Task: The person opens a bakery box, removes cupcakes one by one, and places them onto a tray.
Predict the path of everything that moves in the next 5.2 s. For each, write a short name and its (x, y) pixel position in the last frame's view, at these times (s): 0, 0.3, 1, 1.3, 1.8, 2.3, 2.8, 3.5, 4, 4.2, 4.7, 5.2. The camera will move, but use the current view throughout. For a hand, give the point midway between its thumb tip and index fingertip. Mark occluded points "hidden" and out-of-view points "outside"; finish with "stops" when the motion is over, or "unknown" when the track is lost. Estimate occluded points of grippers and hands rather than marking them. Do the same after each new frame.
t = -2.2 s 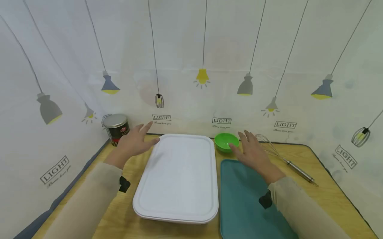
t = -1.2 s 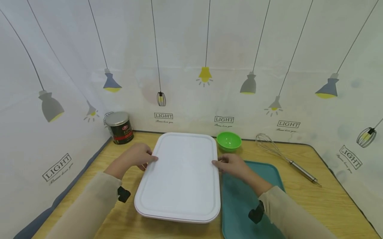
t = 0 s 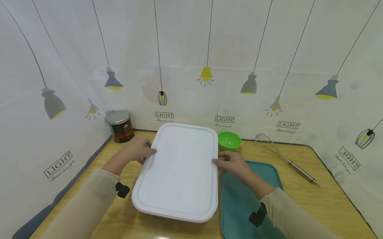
white rectangular box lid: (180, 168) (175, 167) (139, 165) (125, 167) (114, 176) (113, 180) stops
left hand: (157, 149) (153, 147) (119, 149) (103, 154) (94, 164) (93, 168) (106, 155) (138, 142) (162, 140) (165, 142) (163, 146) (163, 145)
right hand: (213, 157) (210, 156) (175, 151) (161, 151) (148, 158) (145, 154) (149, 144) (176, 162) (184, 180) (185, 185) (186, 193) (188, 194)

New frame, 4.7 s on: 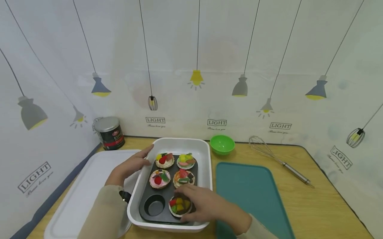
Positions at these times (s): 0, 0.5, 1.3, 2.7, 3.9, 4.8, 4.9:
chocolate cupcake with fruit: (180, 205) (183, 207) (182, 202) (231, 159) (228, 163) stops
right hand: (178, 201) (181, 202) (180, 197) (226, 156) (224, 158) (195, 164) (187, 168)

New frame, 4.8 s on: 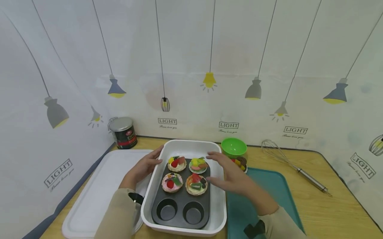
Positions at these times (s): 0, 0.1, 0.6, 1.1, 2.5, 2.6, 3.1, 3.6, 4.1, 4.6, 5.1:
cream cupcake with red and green toppings: (196, 185) (196, 185) (196, 185) (196, 184) (196, 184) (196, 184) (196, 182) (204, 176) (235, 158) (265, 152) (267, 159)
right hand: (206, 166) (199, 169) (191, 178) (192, 179) (193, 180) (193, 179) (193, 177) (201, 172) (229, 156) (258, 150) (261, 156)

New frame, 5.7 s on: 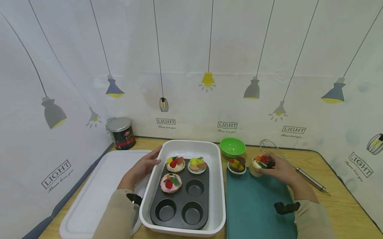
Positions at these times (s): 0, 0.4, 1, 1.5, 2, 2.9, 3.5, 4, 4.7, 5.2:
right hand: (256, 161) (256, 162) (255, 162) (254, 162) (252, 163) (253, 160) (251, 156) (222, 156) (169, 165) (167, 177)

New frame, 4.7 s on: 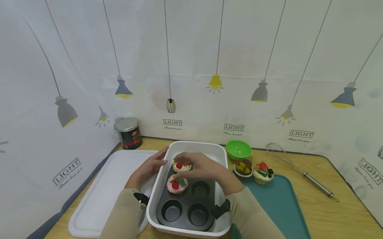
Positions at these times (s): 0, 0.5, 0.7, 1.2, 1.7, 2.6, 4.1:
pink frosted cupcake: (177, 184) (177, 184) (177, 184) (177, 184) (175, 180) (184, 179) (244, 175)
right hand: (177, 166) (174, 178) (174, 182) (174, 183) (172, 177) (180, 176) (236, 172)

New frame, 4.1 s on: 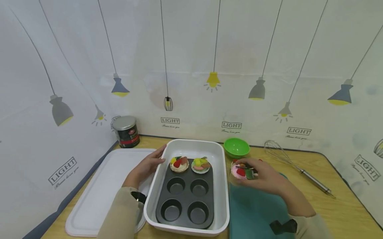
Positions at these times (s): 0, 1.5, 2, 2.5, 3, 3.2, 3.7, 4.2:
pink frosted cupcake: (242, 173) (243, 185) stops
right hand: (234, 170) (237, 179) (237, 180) stops

